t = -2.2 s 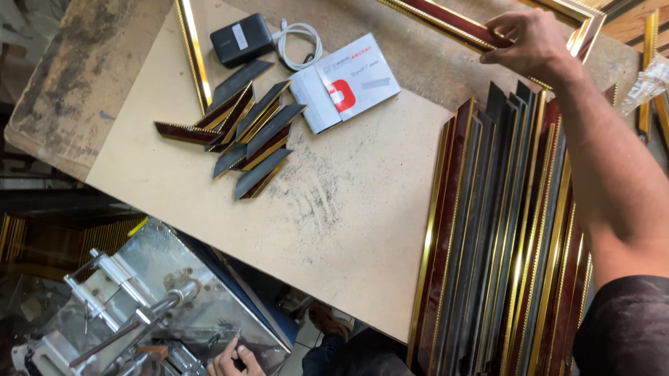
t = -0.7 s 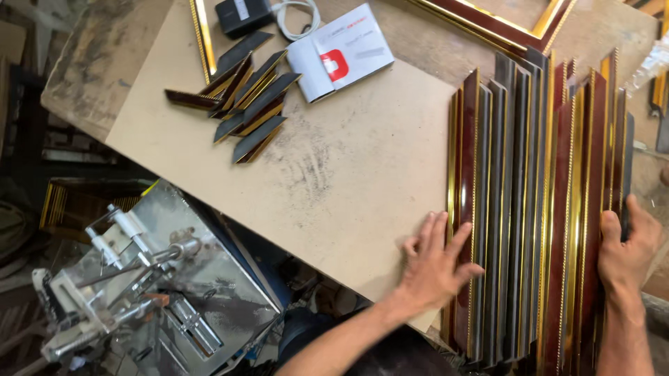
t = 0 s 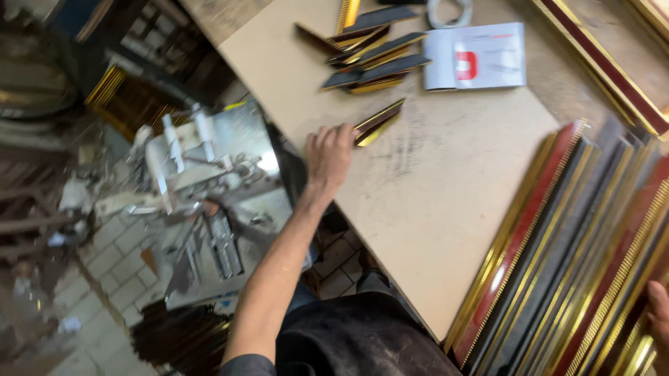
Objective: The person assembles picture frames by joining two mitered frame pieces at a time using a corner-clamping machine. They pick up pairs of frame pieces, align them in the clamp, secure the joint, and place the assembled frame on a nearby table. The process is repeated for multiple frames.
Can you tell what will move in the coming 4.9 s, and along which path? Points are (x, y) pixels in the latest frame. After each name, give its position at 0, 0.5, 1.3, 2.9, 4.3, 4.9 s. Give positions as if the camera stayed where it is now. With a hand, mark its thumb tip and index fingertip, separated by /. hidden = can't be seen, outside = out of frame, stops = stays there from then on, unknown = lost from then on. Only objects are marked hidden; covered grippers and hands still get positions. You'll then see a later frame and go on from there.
pile of long frame strips: (575, 261) (552, 289) stops
short mitered frame piece: (355, 133) (222, 240) (199, 230) (426, 105) hidden hidden
long mitered frame piece: hidden hidden (248, 268) (447, 221) (366, 269) (366, 269)
short mitered frame piece: (382, 122) (382, 122) (382, 122) (382, 122) (189, 276) (213, 217)
left hand: (358, 134)/(352, 129) (225, 257)/(222, 243) (224, 240)/(211, 228) (248, 273)/(242, 264) (193, 289)/(186, 279) (225, 232)/(214, 224)

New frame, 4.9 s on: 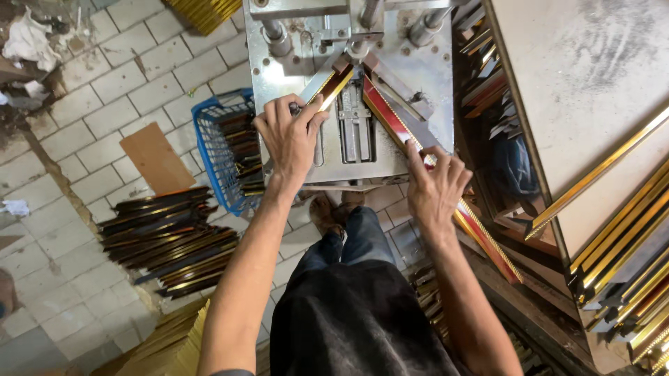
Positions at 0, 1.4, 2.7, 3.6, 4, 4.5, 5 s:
short mitered frame piece: hidden outside hidden (386, 104) (375, 85) (372, 81) (375, 89)
long mitered frame piece: (601, 169) (601, 169) (591, 158) (339, 237) (326, 196) (328, 188) (306, 213)
short mitered frame piece: (329, 89) (314, 117) (263, 231) (191, 286) (195, 273) stops
long mitered frame piece: (439, 178) (424, 159) (460, 233) (257, 173) (261, 178) (259, 177) (269, 159)
left hand: (328, 115)/(320, 101) (309, 144)/(301, 130) (402, 208)/(406, 195) (279, 174)/(280, 148) (317, 136)/(313, 112) (330, 118)/(320, 104) (283, 165)/(255, 146)
right hand: (413, 159)/(410, 139) (416, 174)/(431, 138) (476, 188)/(466, 181) (394, 120)/(403, 108) (375, 110)/(386, 100) (376, 106)/(394, 102) (387, 112)/(397, 79)

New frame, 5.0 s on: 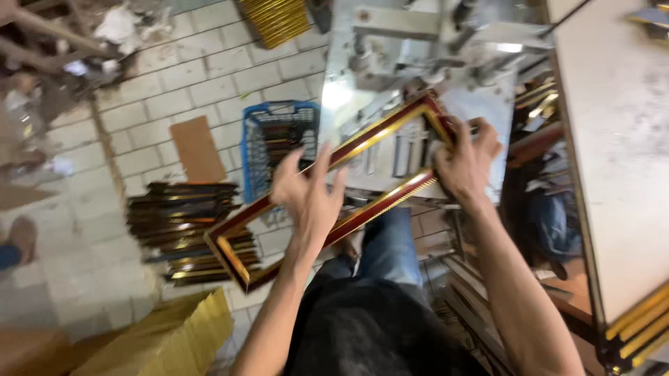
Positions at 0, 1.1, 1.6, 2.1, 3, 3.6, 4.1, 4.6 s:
short mitered frame piece: (441, 120) hidden (245, 247) (264, 243) (262, 231) hidden hidden hidden
long mitered frame piece: (350, 222) (140, 268) (310, 180) (308, 179) (310, 173) (356, 175) outside hidden
short mitered frame piece: (228, 261) hidden (438, 156) (434, 119) (437, 120) (437, 155) outside outside
long mitered frame piece: (319, 167) hidden (349, 227) (365, 214) (372, 207) (363, 233) outside outside
left hand: (338, 173)/(318, 150) outside/(13, 247) (429, 121)/(417, 123) (373, 146)/(374, 128) (384, 137)/(379, 124) (309, 208)/(296, 194) (640, 115)/(657, 94) (601, 96)/(630, 69)
right hand: (439, 145)/(456, 117) (434, 146)/(454, 120) (429, 176)/(446, 140) (430, 138)/(443, 132) (428, 134)/(445, 132) (402, 211)/(408, 195) outside outside

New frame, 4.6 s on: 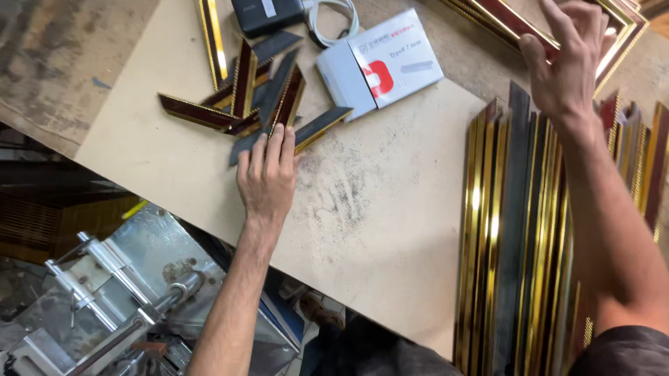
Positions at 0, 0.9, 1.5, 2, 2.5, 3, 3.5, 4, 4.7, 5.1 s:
short mitered frame piece: (284, 104) outside (161, 342) (160, 351) (156, 354) outside hidden hidden hidden hidden
long mitered frame piece: hidden hidden (299, 345) (292, 330) (294, 330) (342, 362) (430, 202) stops
short mitered frame piece: hidden (301, 180) (301, 180) (301, 180) (301, 180) (301, 180) (301, 180) (297, 213) (173, 357) (160, 352)
long mitered frame piece: hidden hidden hidden hidden hidden hidden hidden (530, 177) (306, 349) (293, 323)
left hand: (299, 157)/(287, 134) outside (196, 342)/(177, 340) (195, 346)/(174, 340) (197, 349)/(176, 343) outside (306, 233)/(293, 213) (287, 232)/(280, 230) (194, 355)/(184, 355) (189, 347)/(169, 345)
right hand: (524, 37)/(538, 2) (492, 255)/(481, 227) (259, 334)/(244, 323) (228, 317)/(216, 306) (226, 318)/(211, 306) (377, 369)/(358, 354) (454, 225)/(469, 209) (511, 208)/(539, 199) (270, 349)/(245, 343) (230, 312)/(217, 301)

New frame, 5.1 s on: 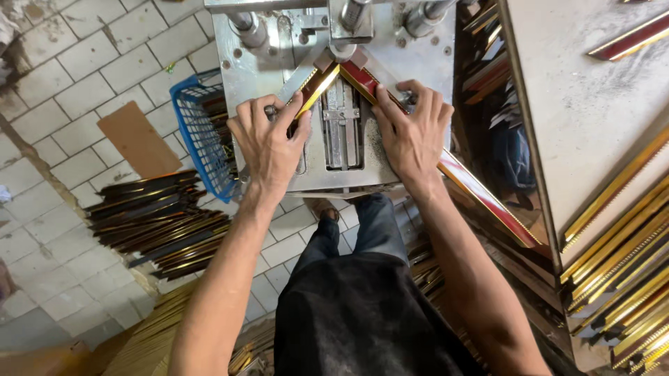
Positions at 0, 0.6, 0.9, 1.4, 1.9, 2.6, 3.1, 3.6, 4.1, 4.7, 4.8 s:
short mitered frame piece: hidden hidden hidden outside outside (625, 61) (385, 96) (367, 90) (372, 89) (373, 87) (379, 86)
long mitered frame piece: (617, 188) (617, 188) (617, 188) (617, 188) outside (476, 213) (317, 246) (312, 214) (318, 207) (311, 211) (303, 220)
short mitered frame piece: (316, 89) (315, 85) (319, 83) (295, 177) (260, 230) (206, 312) (175, 324) (173, 289) (173, 294) (180, 304) (173, 293)
long mitered frame piece: (444, 159) (447, 159) (449, 162) (416, 198) (372, 209) (364, 262) (247, 178) (248, 171) (245, 176) (245, 172) (250, 160)
left hand: (311, 117)/(299, 98) (315, 111)/(301, 93) (313, 119)/(301, 99) (294, 195)/(279, 185) (352, 206)/(352, 190) (334, 251)/(318, 237) (254, 204)/(241, 176) (282, 156)/(280, 129) (315, 115)/(304, 95) (307, 126)/(283, 99) (263, 184)/(228, 169)
right hand: (377, 111)/(381, 89) (374, 105)/(386, 93) (377, 110)/(384, 99) (457, 222)/(459, 197) (590, 165)/(651, 145) (455, 180)/(460, 158) (394, 126)/(406, 104) (367, 106)/(378, 89) (367, 103)/(385, 99) (376, 102)/(397, 73) (386, 120)/(390, 75)

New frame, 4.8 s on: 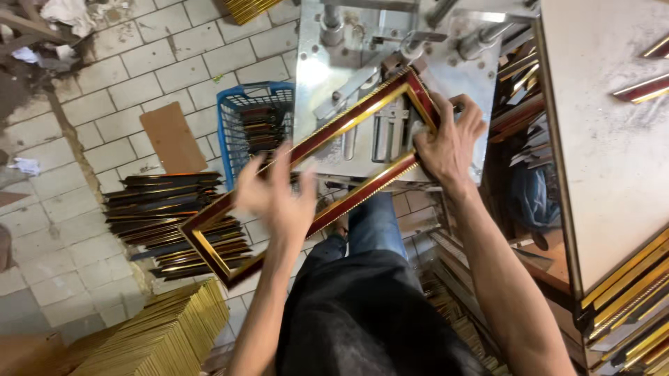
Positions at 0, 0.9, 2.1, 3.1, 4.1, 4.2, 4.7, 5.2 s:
short mitered frame piece: (423, 101) hidden (232, 237) (215, 258) hidden hidden hidden hidden
long mitered frame piece: (340, 207) (171, 260) (303, 158) (290, 164) hidden hidden hidden hidden
short mitered frame piece: (207, 257) hidden (414, 107) (414, 101) outside outside outside hidden
long mitered frame piece: (296, 151) hidden (358, 200) (348, 192) outside outside outside hidden
short mitered frame piece: (642, 89) (642, 89) (642, 89) (642, 89) (642, 89) (616, 98) (508, 139) (375, 178)
long mitered frame piece: hidden hidden hidden hidden hidden hidden (664, 242) (642, 333)
left hand: (308, 170)/(283, 148) (88, 124)/(123, 118) (362, 126)/(355, 106) (362, 124)/(348, 91) (601, 132)/(612, 93) (583, 117)/(588, 88) (484, 149)/(480, 146) (361, 197)/(354, 187)
right hand: (424, 133)/(434, 93) (423, 127)/(428, 102) (410, 122)/(423, 111) (413, 108)/(442, 88) outside outside (663, 230)/outside outside

